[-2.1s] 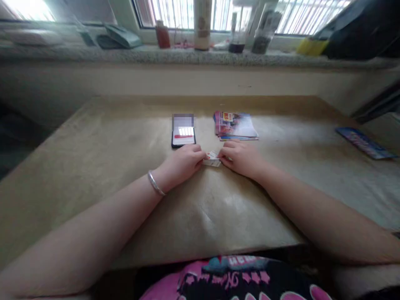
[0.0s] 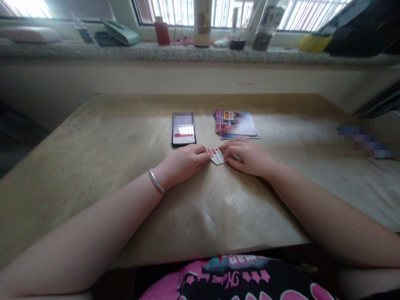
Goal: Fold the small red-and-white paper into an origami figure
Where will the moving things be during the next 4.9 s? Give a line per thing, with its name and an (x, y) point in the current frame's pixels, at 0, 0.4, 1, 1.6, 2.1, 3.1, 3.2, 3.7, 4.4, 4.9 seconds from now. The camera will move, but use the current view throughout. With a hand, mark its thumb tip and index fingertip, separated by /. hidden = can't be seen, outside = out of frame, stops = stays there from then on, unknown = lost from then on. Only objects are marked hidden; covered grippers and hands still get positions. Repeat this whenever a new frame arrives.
left hand: (206, 161)/(209, 159) (211, 168)/(218, 157) (211, 167)/(219, 164) (210, 168)/(220, 163) (206, 167)/(215, 162) (205, 165)/(216, 165) (205, 165)/(215, 165) (204, 166)/(215, 166) (213, 176)/(223, 161) (205, 167)/(217, 166)
right hand: (227, 159)/(224, 160) (223, 162)/(218, 154) (221, 154)/(214, 147) (218, 154)/(214, 145) (217, 166)/(215, 146) (218, 159)/(216, 144) (217, 155)/(217, 144) (216, 146)/(222, 147) (224, 159)/(232, 158) (227, 161)/(236, 159)

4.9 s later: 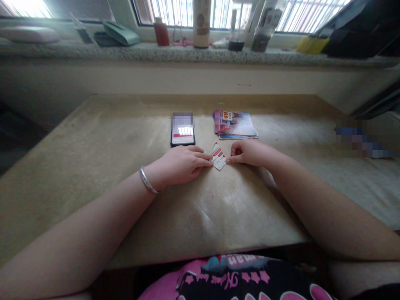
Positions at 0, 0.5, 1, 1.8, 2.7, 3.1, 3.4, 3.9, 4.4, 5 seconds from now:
left hand: (203, 167)/(215, 166) (203, 166)/(215, 163) (203, 164)/(210, 165) (209, 167)/(210, 155) (207, 159)/(205, 162) (203, 155)/(205, 156) (203, 155)/(207, 150) (206, 156)/(203, 160) (199, 157)/(198, 159) (200, 157)/(203, 155)
right hand: (226, 161)/(235, 159) (221, 158)/(225, 158) (222, 156)/(217, 154) (216, 170)/(214, 152) (224, 159)/(224, 160) (222, 158)/(220, 153) (221, 158)/(219, 152) (221, 158)/(221, 159) (228, 158)/(228, 160) (222, 155)/(224, 157)

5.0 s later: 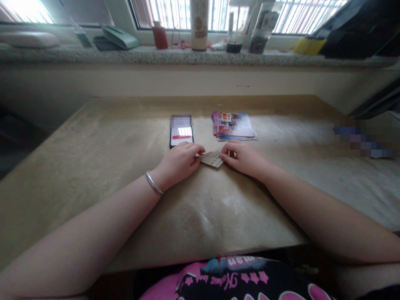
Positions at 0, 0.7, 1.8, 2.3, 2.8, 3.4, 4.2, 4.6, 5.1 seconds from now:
left hand: (199, 159)/(202, 157) (204, 158)/(204, 159) (201, 161)/(203, 164) (194, 160)/(198, 163) (200, 160)/(203, 161) (209, 169)/(213, 158) (207, 165)/(210, 162) (206, 164)/(209, 155) (205, 159)/(206, 157)
right hand: (221, 156)/(224, 159) (220, 154)/(218, 152) (221, 158)/(217, 161) (227, 157)/(224, 160) (217, 165)/(212, 158) (218, 156)/(212, 149) (222, 160)/(217, 155) (218, 161)/(214, 154) (214, 161)/(213, 148)

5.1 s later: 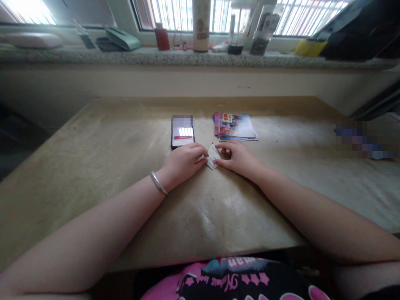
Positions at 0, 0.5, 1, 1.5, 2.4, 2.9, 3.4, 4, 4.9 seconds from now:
right hand: (215, 161)/(214, 148) (216, 161)/(215, 152) (217, 158)/(220, 157) (219, 157)/(213, 159) (226, 158)/(219, 161) (216, 162)/(220, 156) (217, 166)/(212, 154) (217, 171)/(210, 157) (216, 162)/(217, 159)

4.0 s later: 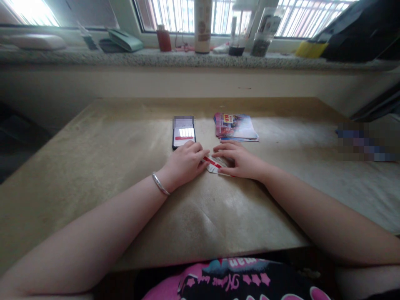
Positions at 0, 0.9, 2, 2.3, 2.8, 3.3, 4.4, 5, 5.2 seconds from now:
left hand: (208, 162)/(209, 154) (206, 160)/(209, 155) (210, 169)/(218, 167) (210, 168)/(217, 167) (211, 165)/(211, 164) (209, 165)/(207, 160) (210, 162)/(209, 163) (209, 164)/(209, 166) (208, 164)/(209, 167)
right hand: (218, 172)/(212, 158) (217, 163)/(218, 159) (223, 164)/(217, 164) (223, 162)/(220, 157) (220, 164)/(219, 158) (219, 165)/(223, 164) (220, 162)/(214, 162) stops

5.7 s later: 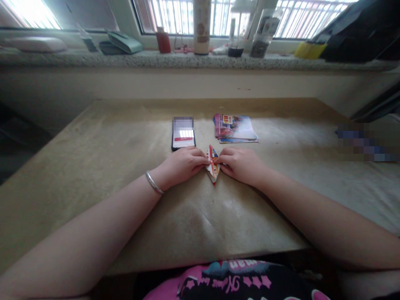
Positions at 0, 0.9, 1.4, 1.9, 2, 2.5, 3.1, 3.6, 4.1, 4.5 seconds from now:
left hand: (206, 165)/(212, 165) (206, 168)/(214, 157) (205, 170)/(215, 159) (203, 169)/(213, 160) (201, 168)/(212, 160) (204, 166)/(207, 165) (207, 173)/(217, 163) (209, 170)/(214, 164) (205, 165)/(207, 163) (208, 163)/(205, 165)

